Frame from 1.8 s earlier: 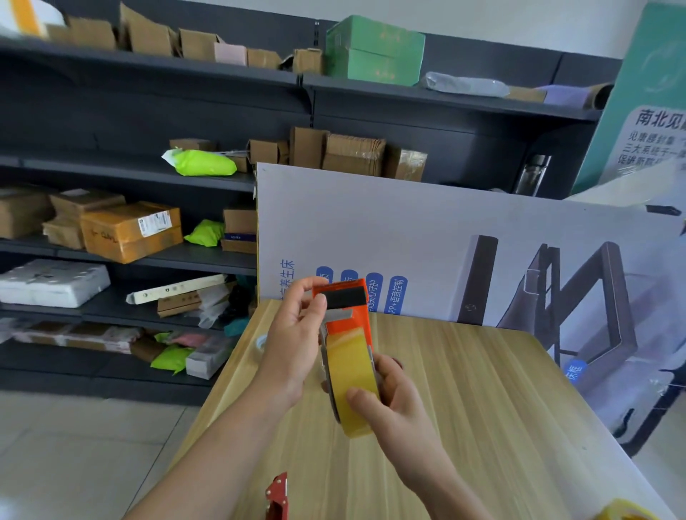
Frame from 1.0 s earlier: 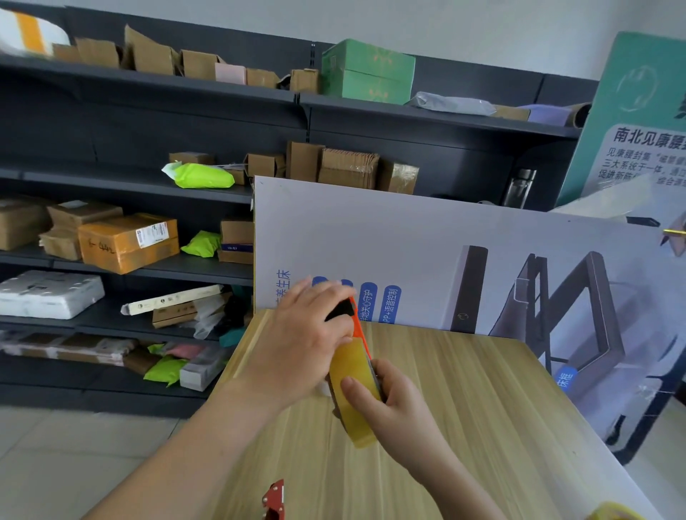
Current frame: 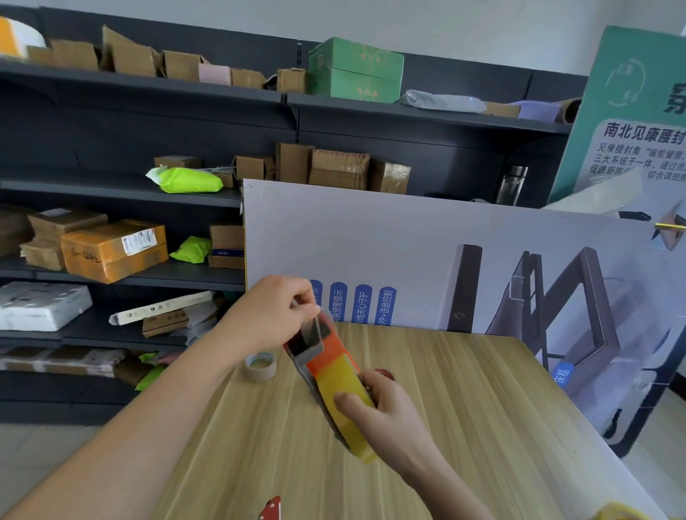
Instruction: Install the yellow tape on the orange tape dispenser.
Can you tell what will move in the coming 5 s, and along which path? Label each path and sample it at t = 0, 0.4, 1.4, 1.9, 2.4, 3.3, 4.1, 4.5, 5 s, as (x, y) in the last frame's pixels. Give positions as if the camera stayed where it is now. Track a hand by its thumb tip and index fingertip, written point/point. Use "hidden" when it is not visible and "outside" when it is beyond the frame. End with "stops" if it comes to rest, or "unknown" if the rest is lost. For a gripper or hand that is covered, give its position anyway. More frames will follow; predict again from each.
orange and grey tape dispenser with yellow tape: (331, 381) (326, 371) (321, 378) (327, 378) (339, 386) (347, 386) outside outside outside
left hand: (320, 301)/(314, 312) (292, 287)/(291, 299) (249, 243)/(251, 252) (235, 227)/(237, 234) (244, 294)/(240, 286) (317, 392)/(337, 408) outside outside outside
right hand: (331, 391)/(345, 401) (321, 379)/(333, 392) (323, 371)/(324, 384) (328, 345)/(328, 368) (348, 356)/(348, 362) (370, 352)/(362, 357) (356, 516)/outside outside outside

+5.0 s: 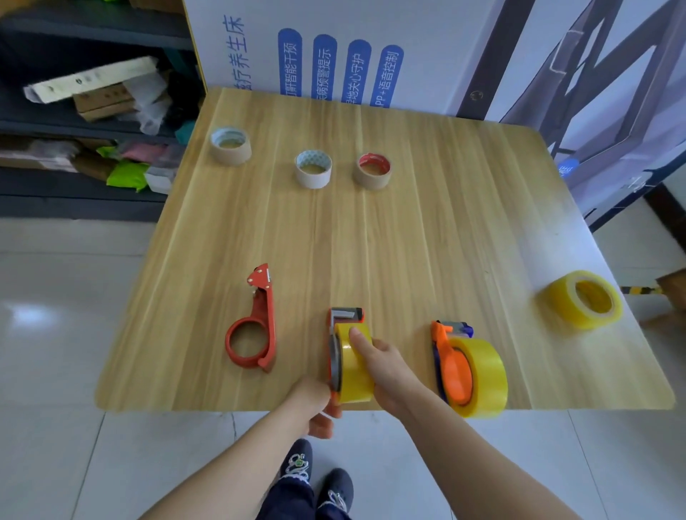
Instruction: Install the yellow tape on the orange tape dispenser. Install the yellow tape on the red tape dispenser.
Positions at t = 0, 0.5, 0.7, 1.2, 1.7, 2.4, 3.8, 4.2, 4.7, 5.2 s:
orange and grey tape dispenser with yellow tape: (349, 357) (351, 366) (344, 342) stops
yellow tape roll: (584, 299) (584, 299) (584, 299) (584, 299) (584, 299) (602, 281) (402, 134) (404, 124) (385, 83) (288, 82)
left hand: (326, 396)/(341, 405) (323, 337)/(319, 344) (352, 297)/(343, 302) (507, 270)/(504, 271) (572, 286)/(565, 281) (603, 257)/(591, 253) (418, 46)/(424, 32) outside/(402, 30) outside (322, 62)/outside
right hand: (349, 324)/(348, 344) (360, 320)/(368, 336) (402, 309)/(418, 299) (571, 315)/(586, 312) (608, 319)/(620, 318) (610, 296)/(613, 293) (423, 89)/(387, 105) (421, 103)/(370, 70) outside/(340, 39) outside/(251, 24)

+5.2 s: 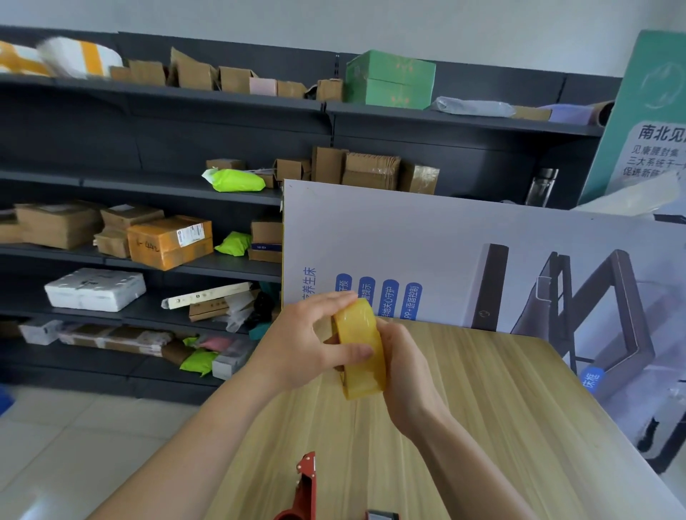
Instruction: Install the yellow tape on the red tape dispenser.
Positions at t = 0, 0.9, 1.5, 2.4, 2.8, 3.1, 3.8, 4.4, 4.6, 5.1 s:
yellow tape roll: (359, 350) (352, 353) (346, 359) (331, 407) (274, 491) (260, 518) outside outside outside outside
red tape dispenser: (303, 491) (303, 491) (303, 491) (303, 491) (303, 491) (303, 491) (300, 493) (293, 494) (292, 493) (283, 492)
left hand: (373, 346)/(359, 285) (350, 331)/(352, 319) (302, 298)/(314, 309) (320, 397)/(308, 392) (262, 472)/(267, 456) (261, 494)/(268, 477) (276, 512)/(290, 489) (271, 503)/(282, 491) (272, 493)/(280, 486) (263, 483)/(271, 485)
right hand: (372, 320)/(344, 323) (345, 360)/(328, 330) (324, 353)/(331, 344) (300, 444)/(311, 413) (302, 439)/(310, 448) (309, 502)/(323, 488) (330, 496)/(322, 487) (328, 510)/(321, 497) (309, 503)/(314, 497) (301, 507)/(304, 489)

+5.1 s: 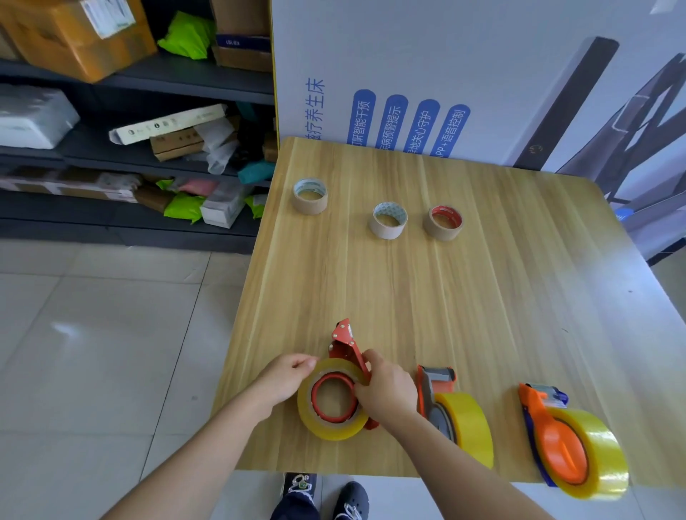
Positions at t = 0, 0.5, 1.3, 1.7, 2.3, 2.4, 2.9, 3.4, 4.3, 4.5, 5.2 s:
yellow tape roll: (333, 398) (331, 346) (363, 261) (383, 251) (381, 248) (380, 248) (370, 264) (360, 290) (344, 290) (345, 300) (369, 278)
red tape dispenser: (345, 372) (349, 307) (360, 223) (369, 173) (375, 152) (374, 151) (370, 189) (339, 226) (318, 228) (310, 248) (345, 245)
left hand: (314, 357)/(319, 353) (315, 326)/(327, 316) (286, 139)/(286, 164) (327, 126)/(317, 70) (391, 176)/(395, 182) (382, 163)/(381, 171) (359, 90)/(335, 112) (318, 53)/(303, 82) outside outside (188, 46)/(185, 59)
right hand: (359, 376)/(358, 357) (357, 322)/(361, 300) (339, 292)/(337, 246) (368, 245)/(340, 226) (349, 255)/(348, 227) (348, 265)/(349, 234) (340, 308)/(345, 252) (334, 265)/(330, 273) (323, 280)/(317, 269) (329, 231)/(330, 269) (400, 239)/(371, 265)

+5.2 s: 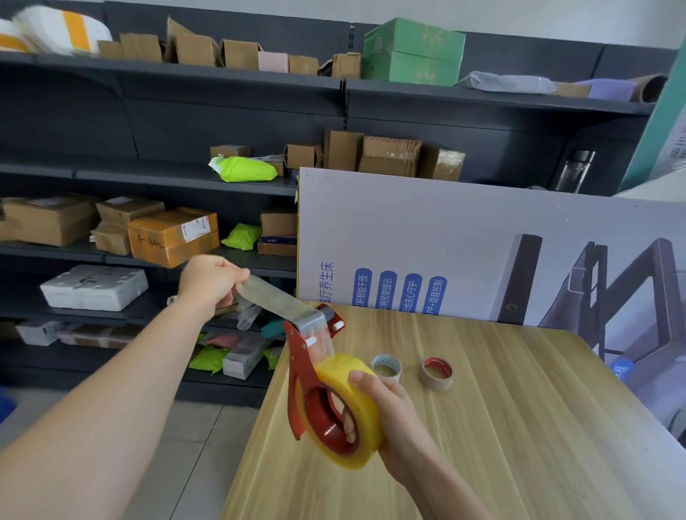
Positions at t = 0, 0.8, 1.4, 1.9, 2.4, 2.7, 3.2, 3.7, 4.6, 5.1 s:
yellow tape roll: (342, 412) (364, 383) (371, 405) (381, 432) (362, 439) (350, 460) (355, 500) (379, 518) outside outside
red tape dispenser: (314, 382) (344, 360) (351, 383) (359, 412) (339, 419) (325, 439) (334, 476) (354, 494) outside outside
left hand: (246, 270)/(243, 275) (327, 374)/(334, 371) (343, 403)/(348, 402) (345, 439)/(350, 430) (319, 429)/(341, 435) (323, 453)/(341, 456) (333, 511)/(340, 511) outside outside outside
right hand: (347, 379)/(338, 400) (378, 340)/(367, 352) (382, 356)/(374, 378) (389, 379)/(384, 402) (372, 383)/(360, 408) (363, 400)/(345, 430) (369, 437)/(347, 458) (389, 451)/(366, 477) outside outside

